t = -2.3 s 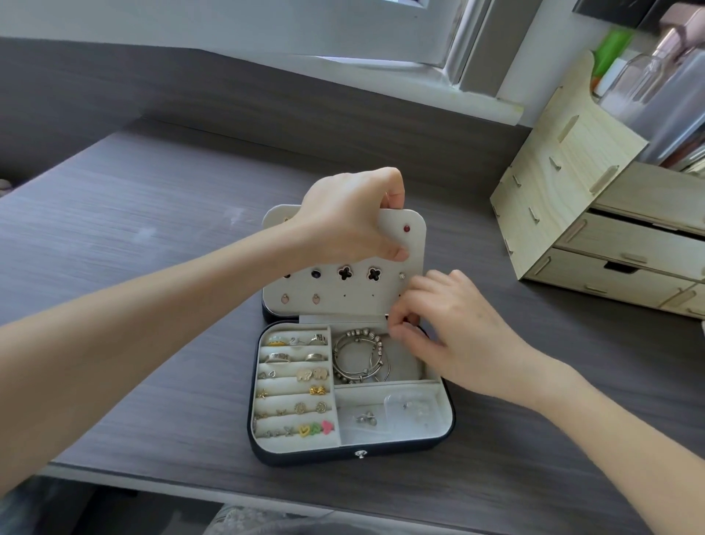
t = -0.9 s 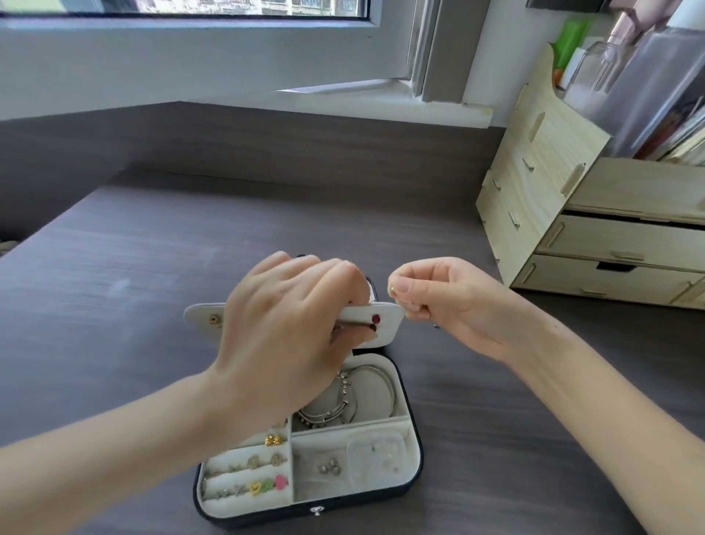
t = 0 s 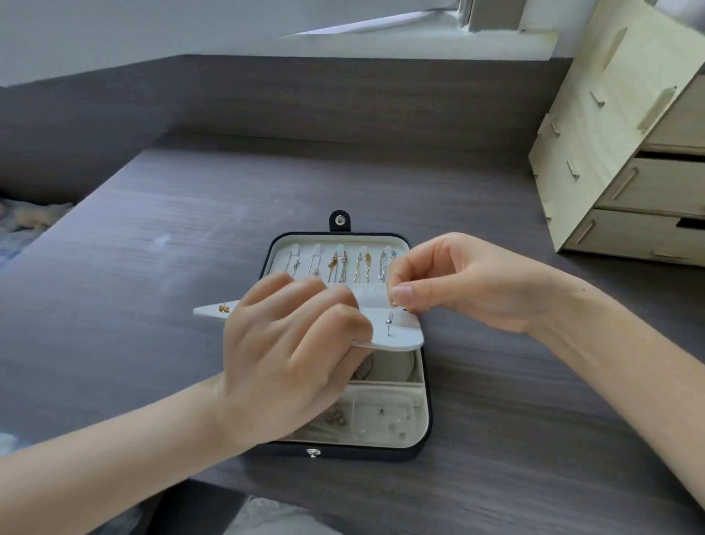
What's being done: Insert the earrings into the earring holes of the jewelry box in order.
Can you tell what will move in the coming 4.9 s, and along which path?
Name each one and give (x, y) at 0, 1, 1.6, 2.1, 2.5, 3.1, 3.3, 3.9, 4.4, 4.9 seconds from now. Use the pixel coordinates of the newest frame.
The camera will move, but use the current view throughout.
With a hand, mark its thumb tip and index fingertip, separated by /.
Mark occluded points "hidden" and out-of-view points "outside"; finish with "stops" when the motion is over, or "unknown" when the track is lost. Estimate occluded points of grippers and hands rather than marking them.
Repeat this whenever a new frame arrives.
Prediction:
black jewelry box: (339, 353) (334, 357) (328, 361) (331, 359) (331, 359) (328, 359) (328, 359) (322, 357) (322, 356) (308, 349)
small gold earring back: (394, 302) (387, 315) hidden hidden hidden hidden hidden hidden hidden hidden
left hand: (366, 307)/(353, 321) (366, 310)/(352, 327) (368, 306)/(351, 325) (376, 309)/(353, 322) (384, 309)/(353, 319) (395, 305)/(353, 301) (395, 301)/(353, 299) (402, 293)/(353, 286) (399, 292)/(353, 287) (400, 252)/(368, 210)
right hand: (389, 304)/(395, 312) (386, 316)/(389, 323) (373, 317)/(396, 329) (363, 258)/(413, 318) (378, 293)/(380, 316) (372, 289)/(383, 308) (363, 285)/(400, 307) (375, 293)/(391, 304) (376, 277)/(396, 296) (479, 237)/(476, 249)

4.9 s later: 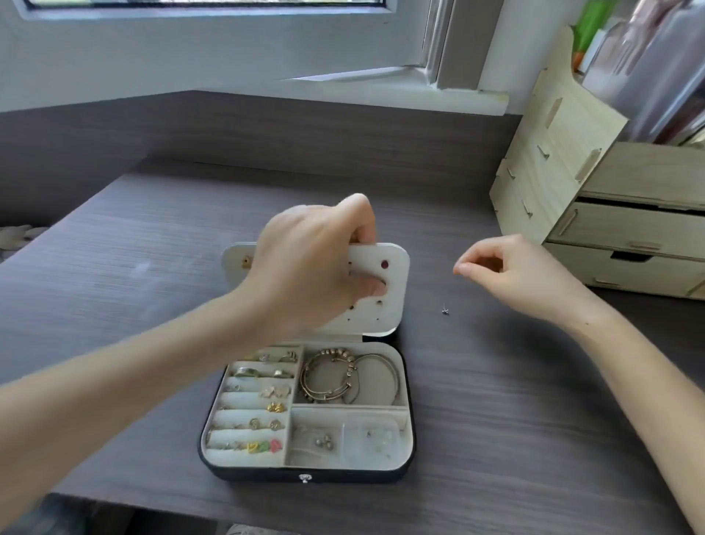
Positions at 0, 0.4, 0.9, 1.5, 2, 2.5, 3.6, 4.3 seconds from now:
black jewelry box: (311, 370) (312, 366) (314, 369) (336, 336) (326, 336) (320, 334) (317, 333) (344, 327)
small metal stud earring: (445, 311) (443, 308) (463, 266) (355, 300) (277, 360) (258, 373) (265, 374) hidden
left hand: (387, 279)/(360, 241) (383, 260)/(373, 233) (318, 258)/(326, 251) (323, 237)/(325, 223) (274, 244)/(281, 234) (270, 252)/(272, 244) (256, 260)/(269, 248) (294, 220)/(306, 223)
right hand: (453, 265)/(451, 276) (440, 306)/(442, 309) (464, 260)/(461, 257) (359, 298)/(352, 293) (273, 355)/(283, 367) (258, 366)/(259, 371) (320, 362)/(270, 378) (403, 255)/(401, 243)

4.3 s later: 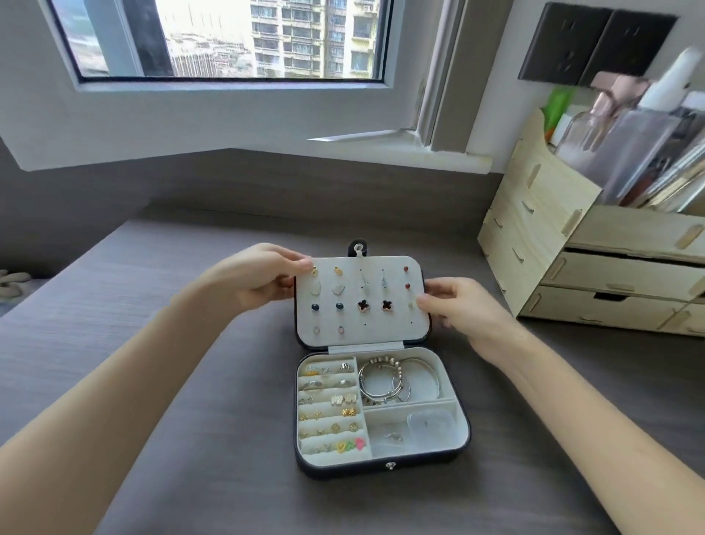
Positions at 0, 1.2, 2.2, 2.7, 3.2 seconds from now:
black jewelry box: (372, 370) (391, 379) (388, 384) (408, 280) (411, 233)
left hand: (313, 267)/(324, 270) (346, 411)/(362, 382) (347, 425)/(354, 359) (363, 321)/(362, 250) (379, 263)/(379, 220)
right hand: (415, 298)/(410, 286) (398, 429)/(408, 391) (389, 433)/(382, 341) (418, 327)/(419, 252) (419, 269)/(421, 219)

